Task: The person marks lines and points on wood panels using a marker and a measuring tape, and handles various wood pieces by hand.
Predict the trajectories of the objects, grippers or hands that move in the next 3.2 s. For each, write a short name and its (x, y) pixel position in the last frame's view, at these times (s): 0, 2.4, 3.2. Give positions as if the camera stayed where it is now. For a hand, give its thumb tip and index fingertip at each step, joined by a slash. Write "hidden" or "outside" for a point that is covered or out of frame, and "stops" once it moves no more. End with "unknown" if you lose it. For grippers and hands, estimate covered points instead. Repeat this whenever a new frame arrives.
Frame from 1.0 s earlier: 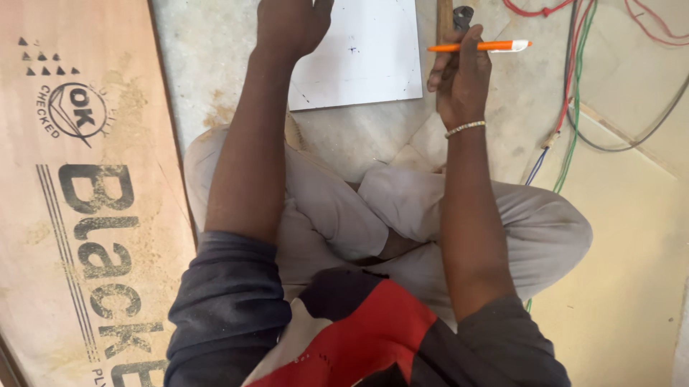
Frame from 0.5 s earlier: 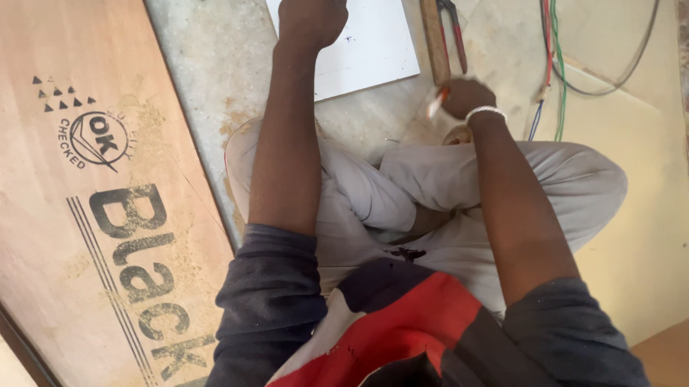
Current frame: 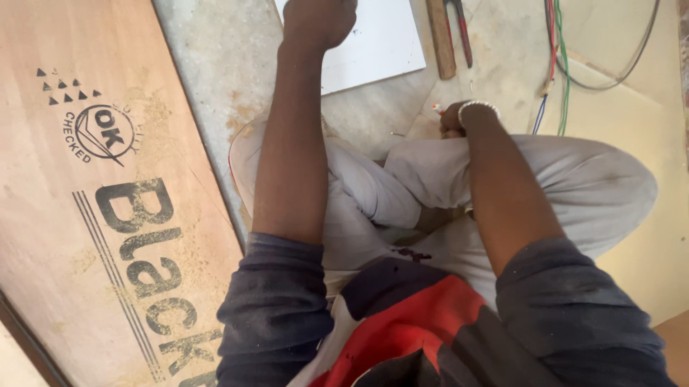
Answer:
orange and white pen: (439, 109) (466, 31) (419, 7)
narrow white laminated wood strip: hidden outside (352, 28)
left hand: outside/(338, 3) (271, 22)/outside (294, 68)/(287, 43)
right hand: (443, 128)/(443, 135) (444, 19)/(464, 7) (417, 13)/outside

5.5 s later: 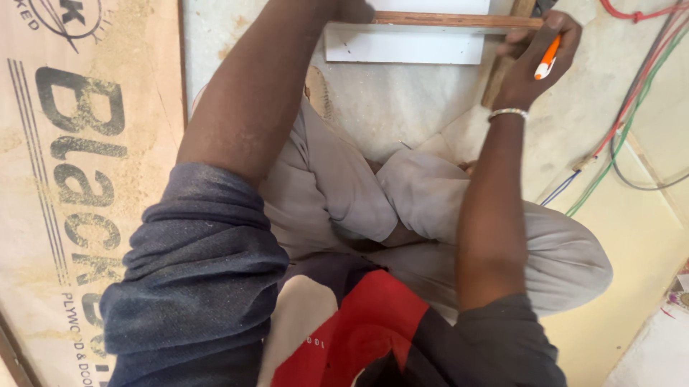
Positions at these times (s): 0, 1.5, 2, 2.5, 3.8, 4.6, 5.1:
orange and white pen: (549, 55) (497, 71) (468, 78) (456, 69) (507, 68) (462, 48) (533, 64)
rectangular plywood panel with one white face: (405, 9) (405, 9) (405, 9) outside (406, 17) (404, 23) (404, 23)
narrow white laminated wood strip: (422, 20) outside outside stops
left hand: (350, 43)/(352, 11) (346, 21)/outside unknown
right hand: (550, 21)/(540, 20) (517, 48)/(482, 57) (477, 54)/(454, 63) (453, 54)/(453, 47) (512, 45)/(478, 54) (427, 54)/(454, 46) (506, 55)/(502, 47)

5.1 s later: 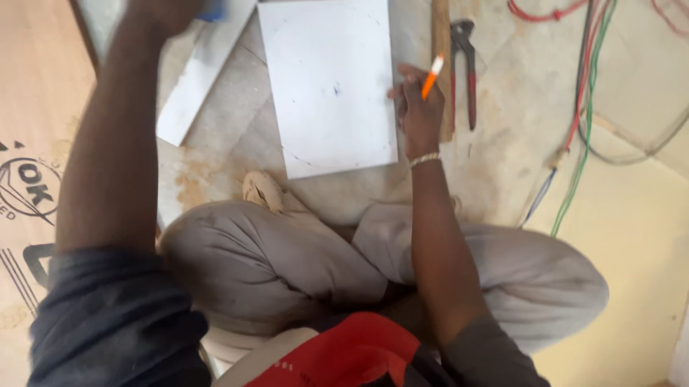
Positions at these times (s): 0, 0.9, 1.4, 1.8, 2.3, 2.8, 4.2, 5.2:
orange and white pen: (432, 78) (376, 107) (392, 97) (392, 99) (487, 65) (462, 5) (364, 81) (397, 75)
rectangular plywood panel with one white face: (332, 86) (332, 86) (332, 86) (332, 60) (374, 51) (356, 52) (337, 42) (337, 42)
blue measuring tape: (211, 11) (344, 120) (320, 111) (295, 102) (251, 86) (256, 39) (351, 102) (304, 81)
left hand: (265, 6)/(258, 2) (368, 138)/(356, 102) (332, 117)/(311, 68) (315, 110)/(268, 73) (285, 68)/(287, 66) outside (361, 118)/(347, 59) (303, 83)/(305, 75)
right hand: (405, 78)/(401, 72) (363, 114)/(363, 111) (377, 106)/(375, 99) (374, 114)/(394, 116) (445, 61)/(456, 44) outside/(458, 14) (362, 90)/(361, 94) (379, 80)/(388, 90)

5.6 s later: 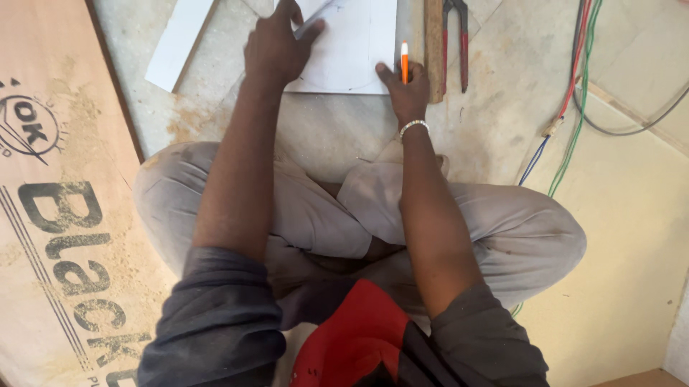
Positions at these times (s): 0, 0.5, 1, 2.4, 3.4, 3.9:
orange and white pen: (405, 63) (439, 46) outside (406, 85) (403, 112) (403, 113)
rectangular plywood panel with one white face: (342, 30) outside (370, 4) (345, 97) stops
blue measuring tape: (295, 32) outside outside (325, 101) (341, 102) (341, 102)
left hand: (323, 36)/(295, 8) (279, 17)/(262, 24) outside (328, 102)/(331, 91) (347, 101)/(346, 99) (351, 101)/(346, 98)
right hand: (378, 65)/(398, 65) (408, 52)/(419, 49) outside (392, 97)/(394, 96) (378, 106)/(382, 105) (378, 107)/(383, 108)

